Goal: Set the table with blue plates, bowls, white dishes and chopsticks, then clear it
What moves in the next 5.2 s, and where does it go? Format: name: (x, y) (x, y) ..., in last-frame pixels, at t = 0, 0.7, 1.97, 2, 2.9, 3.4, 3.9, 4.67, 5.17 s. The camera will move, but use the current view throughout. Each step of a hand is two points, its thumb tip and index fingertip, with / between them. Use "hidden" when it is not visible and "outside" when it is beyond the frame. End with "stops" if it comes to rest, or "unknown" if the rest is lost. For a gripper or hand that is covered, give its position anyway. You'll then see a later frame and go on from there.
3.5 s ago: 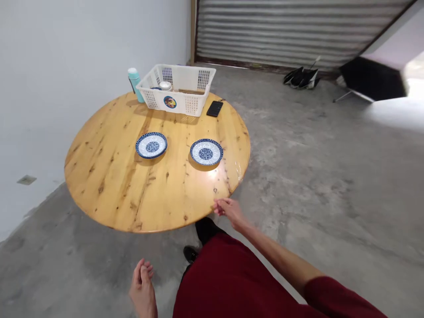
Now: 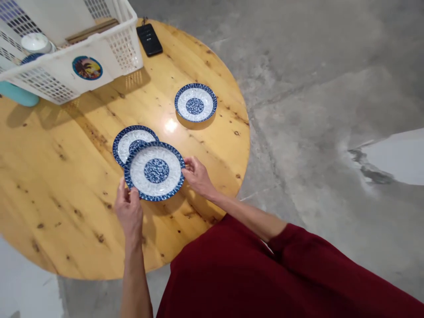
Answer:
blue and white patterned plate: (156, 170) (177, 192) stops
left hand: (135, 187)/(126, 177) (161, 205)/(155, 195) (159, 203)/(159, 194) (159, 203)/(159, 194) (147, 254)/(148, 245) (187, 296)/(181, 280) outside/(185, 311) outside outside/(68, 305)
right hand: (182, 169)/(181, 165) (199, 190)/(197, 186) (198, 189)/(194, 184) (199, 189)/(194, 184) (234, 219)/(230, 215) (252, 252)/(244, 244) (242, 281)/(232, 271) outside/(138, 317) (158, 242)/(159, 242)

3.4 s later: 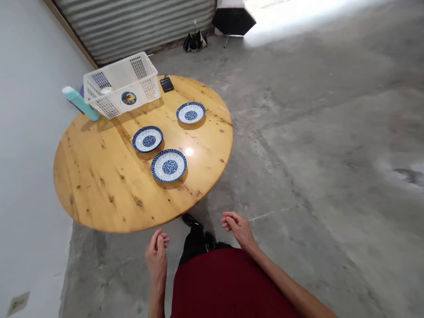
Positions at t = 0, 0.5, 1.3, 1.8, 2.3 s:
left hand: (162, 235)/(162, 232) (158, 264)/(160, 258) (78, 296)/(88, 287) (72, 247)/(80, 244) unknown
right hand: (226, 217)/(223, 215) (213, 239)/(208, 235) (128, 264)/(124, 262) (150, 199)/(151, 202) (159, 179)/(157, 180)

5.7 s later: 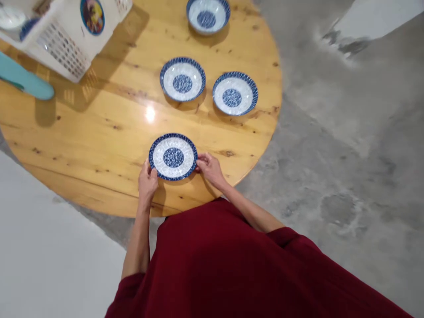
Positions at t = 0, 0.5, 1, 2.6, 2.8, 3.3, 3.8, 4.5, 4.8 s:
blue and white patterned plate: (173, 157) (176, 160) (173, 159) (171, 166) stops
blue and white patterned plate: (183, 79) (183, 79) (183, 79) hidden (136, 120) (81, 156) (77, 147) (69, 147) (69, 147)

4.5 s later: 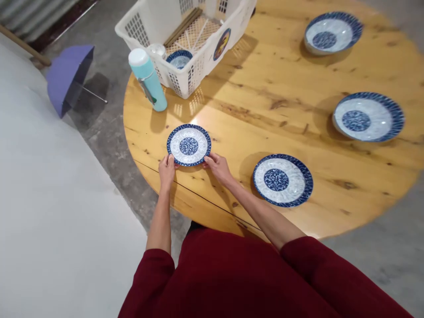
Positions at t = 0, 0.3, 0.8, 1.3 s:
left hand: (173, 156)/(176, 162) (168, 180)/(172, 179) (176, 190)/(179, 186) (200, 201)/(201, 196)
right hand: (204, 158)/(203, 158) (211, 179)/(211, 176) (222, 206)/(221, 203) (260, 222)/(254, 216)

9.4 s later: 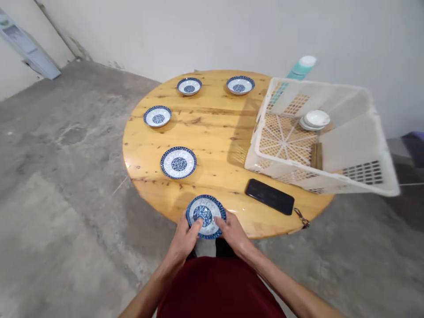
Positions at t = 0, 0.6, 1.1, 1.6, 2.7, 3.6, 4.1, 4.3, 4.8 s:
stack of blue patterned bowls: (205, 216) (204, 198) (211, 170) (190, 134) (202, 109) stops
blue patterned bowl: hidden hidden hidden hidden hidden (204, 99) (185, 147) (180, 156) (179, 159)
left hand: (199, 225)/(194, 218) (199, 201)/(195, 194) (206, 169)/(206, 166) (184, 130)/(188, 133) (196, 109)/(199, 111) (194, 96)/(199, 96) (176, 140)/(183, 140) (172, 148)/(179, 149) (172, 152)/(175, 156)
right hand: (215, 217)/(210, 213) (213, 199)/(208, 195) (216, 172)/(215, 173) (190, 138)/(192, 140) (205, 115)/(205, 116) unknown

